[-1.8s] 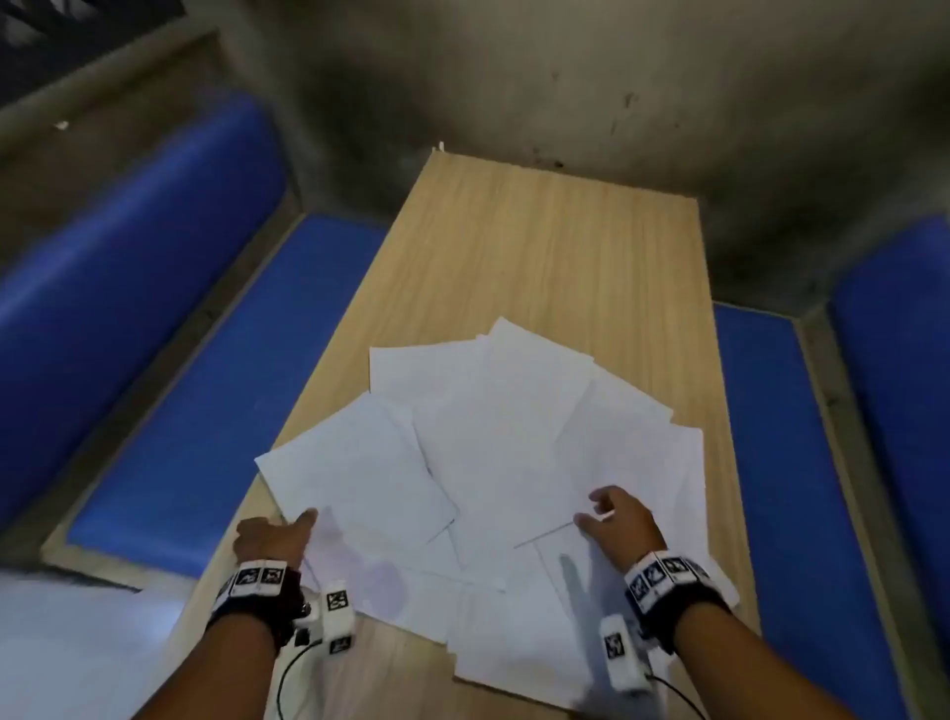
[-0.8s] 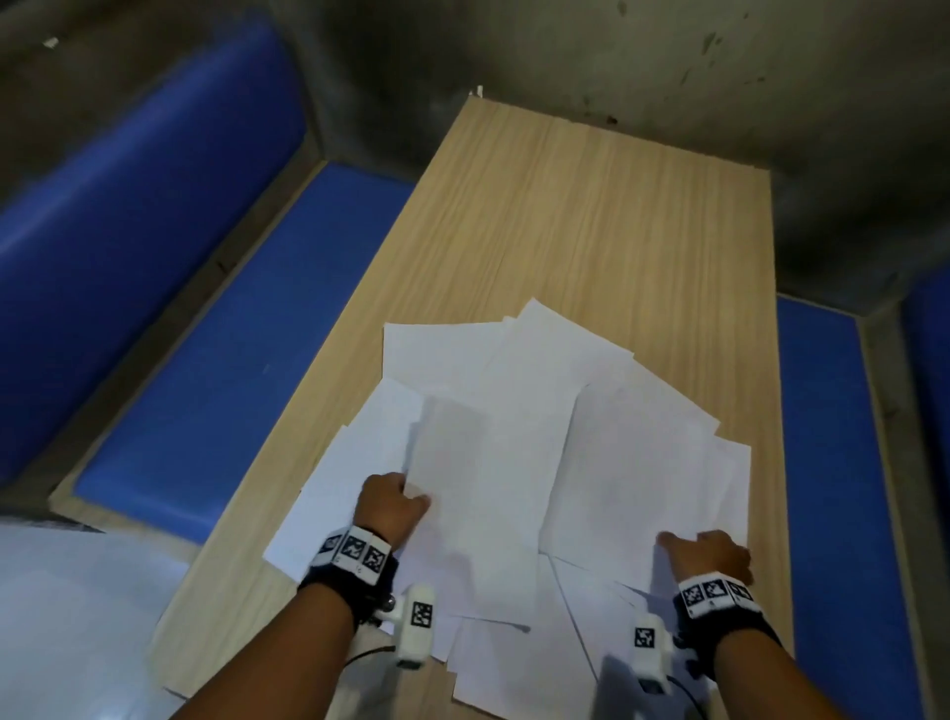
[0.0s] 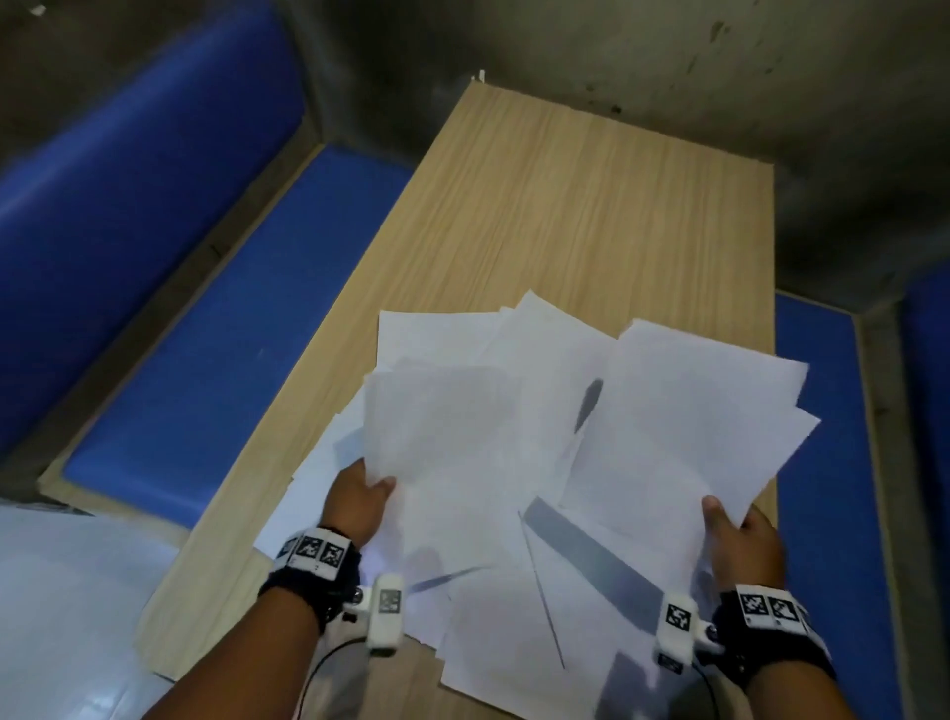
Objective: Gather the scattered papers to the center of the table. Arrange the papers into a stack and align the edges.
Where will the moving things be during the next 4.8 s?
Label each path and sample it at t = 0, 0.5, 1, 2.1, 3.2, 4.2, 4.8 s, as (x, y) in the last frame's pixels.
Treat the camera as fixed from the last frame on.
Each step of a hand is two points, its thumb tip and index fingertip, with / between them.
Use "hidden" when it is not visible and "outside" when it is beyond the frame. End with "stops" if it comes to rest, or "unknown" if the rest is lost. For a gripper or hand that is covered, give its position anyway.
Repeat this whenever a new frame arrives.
stack of white paper sheets: (520, 482) (492, 524) (486, 527) (408, 431) (553, 512) (555, 569) (546, 561)
left hand: (389, 479)/(385, 464) (311, 550)/(290, 568) (326, 568)/(312, 565) (318, 443)/(306, 425) (490, 535)/(481, 487) (508, 538)/(487, 504) (495, 534)/(485, 511)
right hand: (710, 497)/(708, 500) (637, 573)/(662, 551) (646, 556)/(642, 546) (603, 601)/(582, 612) (590, 537)/(602, 515) (582, 563)/(612, 526) (595, 544)/(603, 530)

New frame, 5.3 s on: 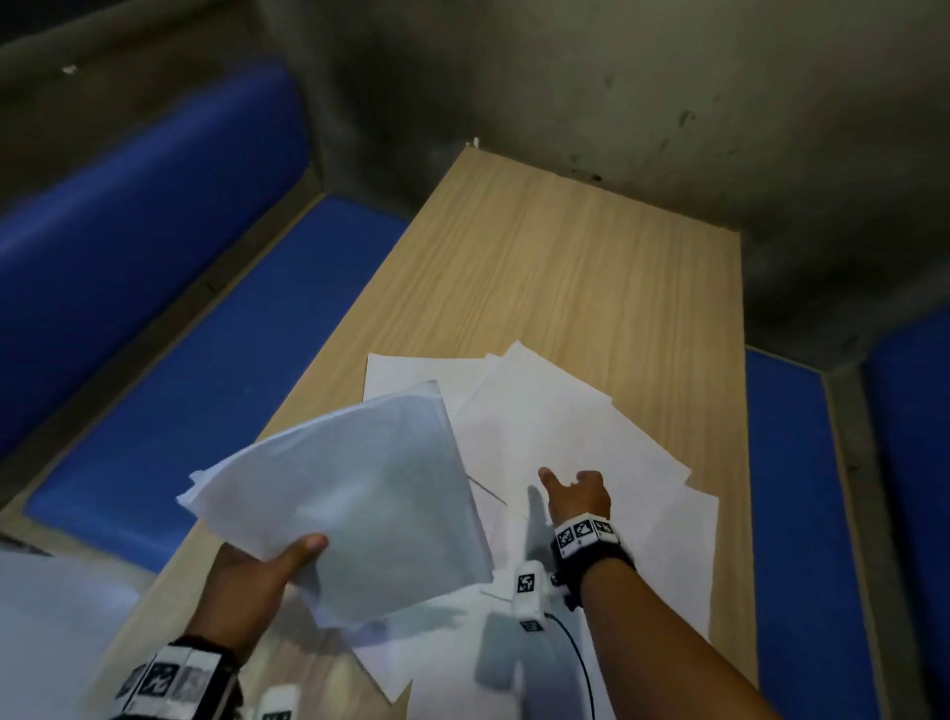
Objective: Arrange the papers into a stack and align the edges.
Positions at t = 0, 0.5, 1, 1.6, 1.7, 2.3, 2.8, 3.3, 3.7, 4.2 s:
stack of white paper sheets: (356, 505) (336, 544) (378, 541) (388, 552) (390, 552) (378, 565) (373, 567) (401, 538) (363, 465) (518, 623)
left hand: (318, 538)/(299, 511) (308, 577)/(281, 537) (343, 572)/(323, 538) (354, 587)/(331, 555) (349, 584)/(332, 558) (346, 601)/(324, 569) (343, 605)/(318, 571) (373, 572)/(358, 547) (348, 502)/(335, 483) (456, 577)/(473, 584)
right hand: (539, 467)/(574, 476) (597, 523)/(609, 524) (620, 555)/(624, 548) (692, 629)/(710, 623) (688, 627)/(715, 609) (603, 574)/(617, 577) (654, 610)/(677, 597) (694, 693)/(699, 664) outside/(696, 702) (570, 696)/(601, 620)

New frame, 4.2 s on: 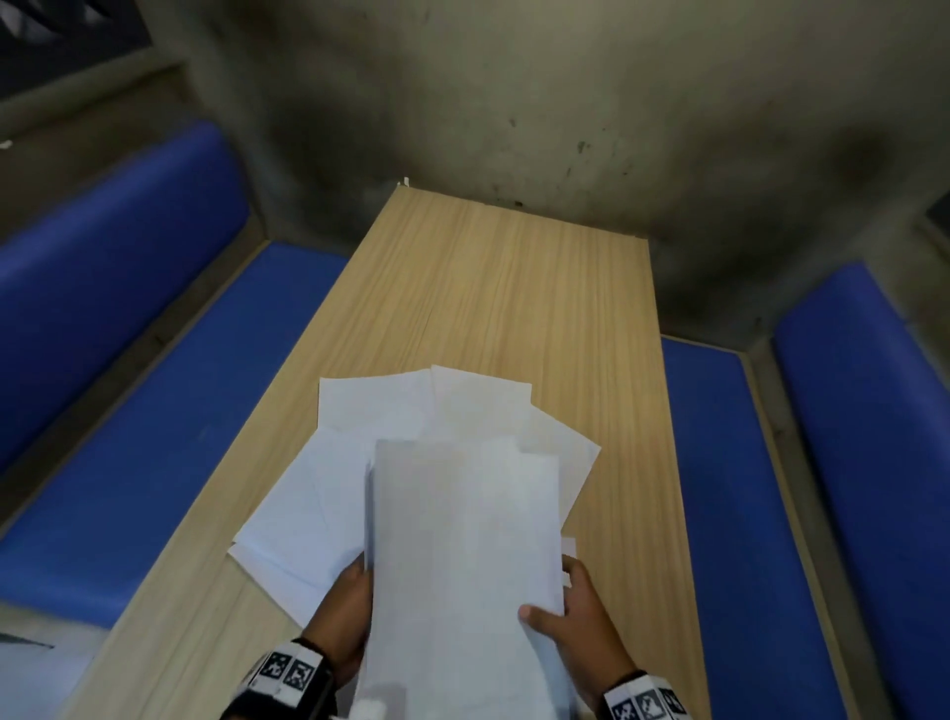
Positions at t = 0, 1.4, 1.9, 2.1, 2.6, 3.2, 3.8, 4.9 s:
stack of white paper sheets: (463, 572) (425, 543) (241, 580) (235, 588) (262, 569) (257, 568) (288, 573) (401, 577)
left hand: (404, 539)/(423, 549) (391, 568)/(382, 551) (209, 606)/(177, 589) (209, 612)/(164, 600) (235, 588)/(173, 577) (233, 586)/(185, 585) (263, 585)/(250, 591) (283, 577)/(308, 597)
right hand: (510, 618)/(537, 562) (481, 543)/(483, 532) (428, 510)/(461, 483) (434, 509)/(457, 492) (459, 458)/(507, 461) (475, 476)/(487, 470) (554, 524)/(571, 505) (522, 581)/(528, 561)

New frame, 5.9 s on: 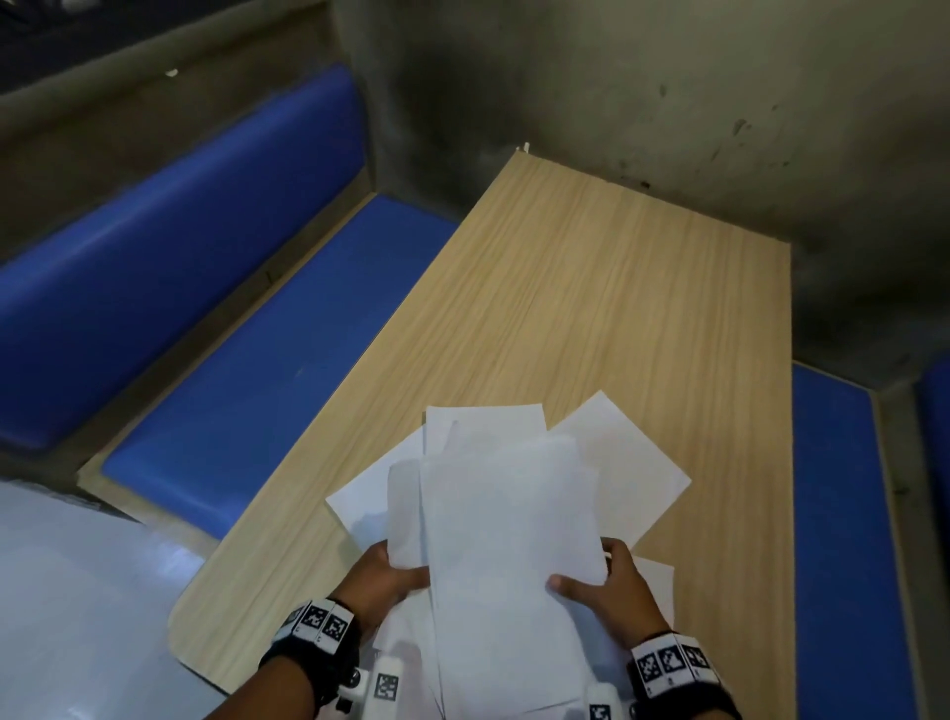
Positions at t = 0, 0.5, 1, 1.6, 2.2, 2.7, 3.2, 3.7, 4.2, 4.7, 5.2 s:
stack of white paper sheets: (502, 572) (582, 480) (561, 556) (463, 491) (384, 518) (308, 498) (299, 503) (258, 499) (239, 521) (218, 523) (279, 571)
left hand: (445, 579)/(439, 552) (509, 551)/(494, 507) (521, 560)/(511, 512) (421, 510)/(411, 498) (355, 547)/(340, 523) (293, 536)/(288, 524) (285, 537)/(288, 545) (248, 532)/(263, 552) (226, 551)/(229, 565) (207, 561)/(221, 547) (252, 588)/(253, 593)
right hand: (552, 580)/(583, 546) (614, 538)/(626, 525) (591, 559)/(616, 525) (625, 496)/(631, 513) (620, 521)/(629, 521) (637, 558)/(633, 549) (610, 591)/(600, 563) (546, 530)/(558, 525) (537, 524)/(538, 516) (514, 496)/(513, 493) (474, 550)/(488, 523)

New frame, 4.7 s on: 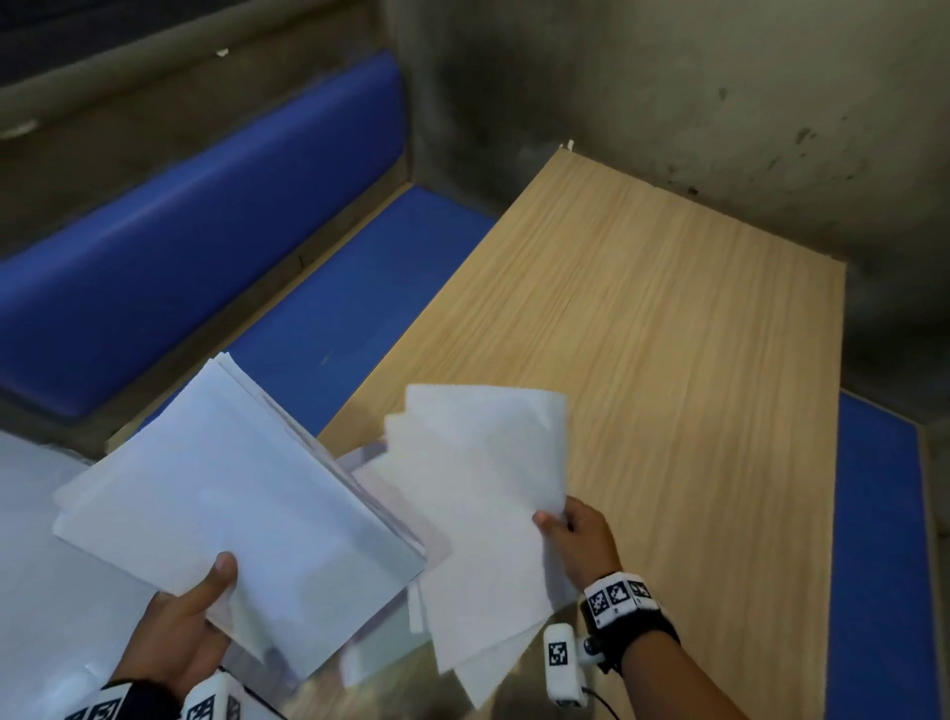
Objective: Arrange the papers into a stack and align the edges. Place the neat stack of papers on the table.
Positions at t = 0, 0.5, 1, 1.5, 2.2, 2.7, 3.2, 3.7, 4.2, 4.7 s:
stack of white paper sheets: (240, 512) (297, 564) (478, 542) (444, 508) (490, 617) (576, 566) (582, 636) (661, 577) (591, 655) (635, 637)
left hand: (228, 550)/(242, 537) (270, 580)/(270, 584) (453, 556)/(463, 557) (435, 535)/(453, 543) (429, 603)/(426, 593) (438, 530)/(431, 513) (549, 587)/(529, 590) (565, 596)/(564, 521) (503, 571)/(500, 531) (585, 629)/(572, 581)
right hand: (538, 510)/(537, 506) (492, 560)/(508, 533) (706, 598)/(701, 607) (656, 671)/(661, 668) (600, 673)/(617, 654) (723, 653)/(737, 631) (632, 657)/(664, 634) (732, 649)/(709, 662) (607, 684)/(631, 635) (657, 680)/(702, 646)

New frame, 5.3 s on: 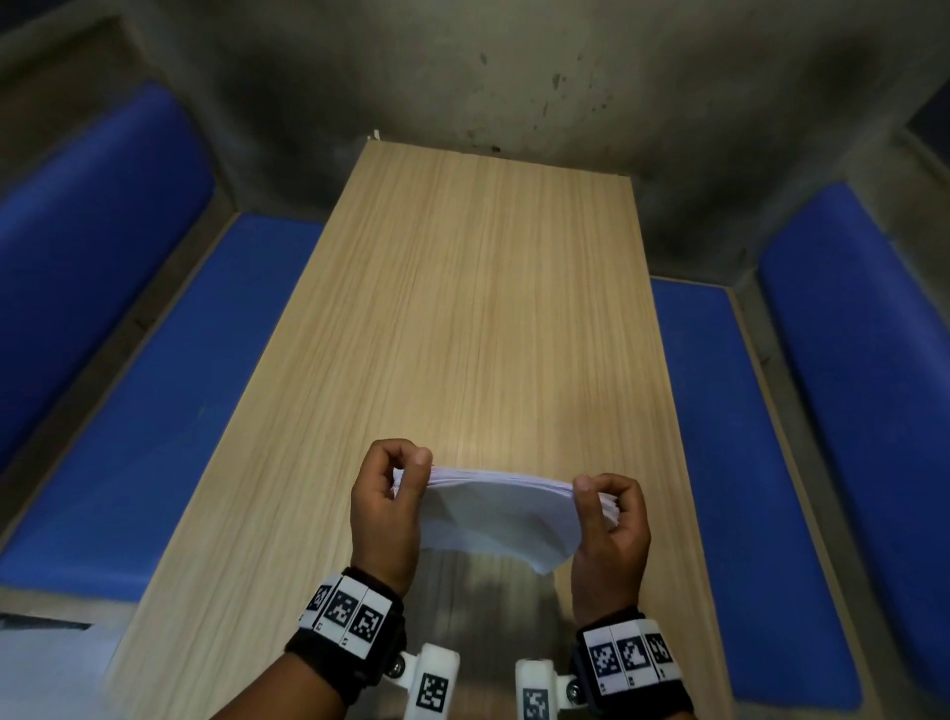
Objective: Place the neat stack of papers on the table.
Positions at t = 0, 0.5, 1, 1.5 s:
stack of white paper sheets: (502, 512) (500, 522) (501, 517) (485, 530)
left hand: (422, 458)/(425, 465) (464, 536)/(448, 494) (459, 541)/(446, 528) (436, 535)/(419, 501)
right hand: (580, 486)/(585, 488) (519, 537)/(541, 520) (546, 554)/(547, 524) (549, 560)/(560, 527)

